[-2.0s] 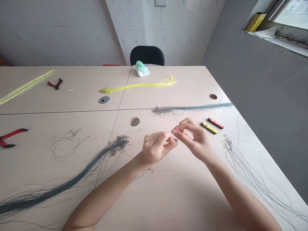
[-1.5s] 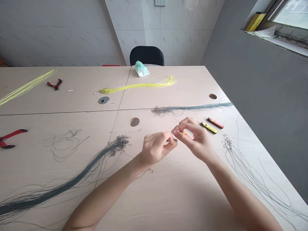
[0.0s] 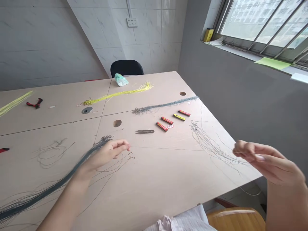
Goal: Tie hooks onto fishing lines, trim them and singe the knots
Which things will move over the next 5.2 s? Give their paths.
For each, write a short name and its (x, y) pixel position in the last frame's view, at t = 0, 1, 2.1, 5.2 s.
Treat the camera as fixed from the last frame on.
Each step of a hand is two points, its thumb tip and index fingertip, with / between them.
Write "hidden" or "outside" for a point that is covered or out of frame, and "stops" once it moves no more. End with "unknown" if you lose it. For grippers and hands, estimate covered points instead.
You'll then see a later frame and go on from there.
fishing line with hook: (182, 150) (145, 124) (137, 124) (198, 134)
left hand: (131, 146)/(127, 153) (140, 126)/(139, 130) (135, 121)/(137, 125) (190, 124)/(187, 123)
right hand: (251, 152)/(252, 160) (151, 119)/(153, 124) (138, 125)/(137, 125) (219, 149)/(217, 151)

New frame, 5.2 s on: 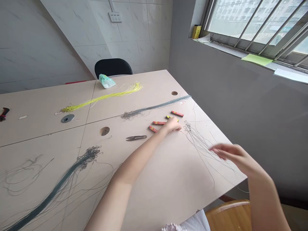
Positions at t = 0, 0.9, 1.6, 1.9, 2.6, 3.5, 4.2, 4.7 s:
fishing line with hook: (193, 137) (180, 128) (179, 133) (179, 131) (167, 130) (167, 131) (171, 109) (154, 95)
left hand: (184, 126)/(180, 125) (174, 141)/(169, 147) (171, 150)/(165, 157) (171, 149)/(166, 155) (164, 134)/(164, 133) (168, 132)/(168, 134) (161, 99)/(161, 102) (118, 86)/(116, 88)
right hand: (215, 152)/(212, 153) (184, 117)/(186, 119) (184, 122)/(184, 125) (184, 121)/(184, 124) (167, 125)/(174, 130) (168, 130)/(168, 133) (180, 118)/(181, 124) (194, 103)/(197, 111)

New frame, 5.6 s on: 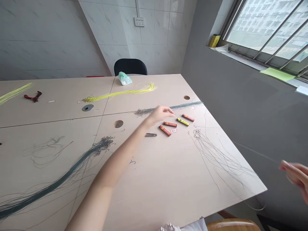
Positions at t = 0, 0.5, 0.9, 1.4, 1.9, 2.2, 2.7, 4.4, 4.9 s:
fishing line with hook: (226, 139) (228, 167) hidden hidden hidden hidden hidden hidden hidden
fishing line with hook: hidden hidden hidden hidden (112, 146) (112, 145) (116, 145) (105, 145) (120, 146)
left hand: (174, 116)/(173, 116) (204, 120)/(203, 120) unknown

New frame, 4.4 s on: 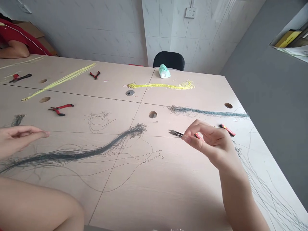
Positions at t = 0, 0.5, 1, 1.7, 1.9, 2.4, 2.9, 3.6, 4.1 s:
fishing line with hook: (161, 136) (185, 146) (184, 147) (185, 144) (188, 140) (186, 139) (184, 135) stops
right hand: (184, 135)/(187, 143) (188, 146)/(191, 155) (188, 147)/(192, 155) (191, 147)/(197, 155) (190, 140)/(196, 149) (187, 138)/(190, 147) (188, 135)/(190, 143) (186, 136)/(189, 143) (183, 137)/(186, 144)

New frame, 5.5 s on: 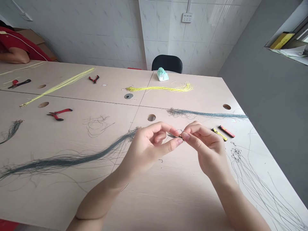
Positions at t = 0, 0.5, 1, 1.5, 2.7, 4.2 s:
fishing line with hook: (181, 135) (178, 129) (169, 122) (169, 122) (167, 123) (171, 136)
black thread snips: (174, 136) (174, 136) (174, 136) (169, 137) (172, 134) (180, 143)
left hand: (182, 138)/(178, 138) (177, 129)/(175, 132) (169, 122)/(166, 126) (169, 123)/(167, 127) (165, 126)/(163, 131) (169, 139)/(165, 145)
right hand: (182, 134)/(183, 140) (181, 132)/(179, 136) (172, 139)/(173, 137) (171, 135)/(171, 135) (180, 121)/(176, 127) (178, 147)/(173, 136)

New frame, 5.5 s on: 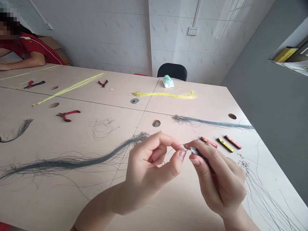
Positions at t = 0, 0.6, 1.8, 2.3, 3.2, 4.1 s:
right hand: (194, 157)/(187, 151) (193, 156)/(186, 151) (192, 159)/(188, 150) (192, 161)/(185, 156) (194, 164)/(186, 163) (193, 159)/(184, 159)

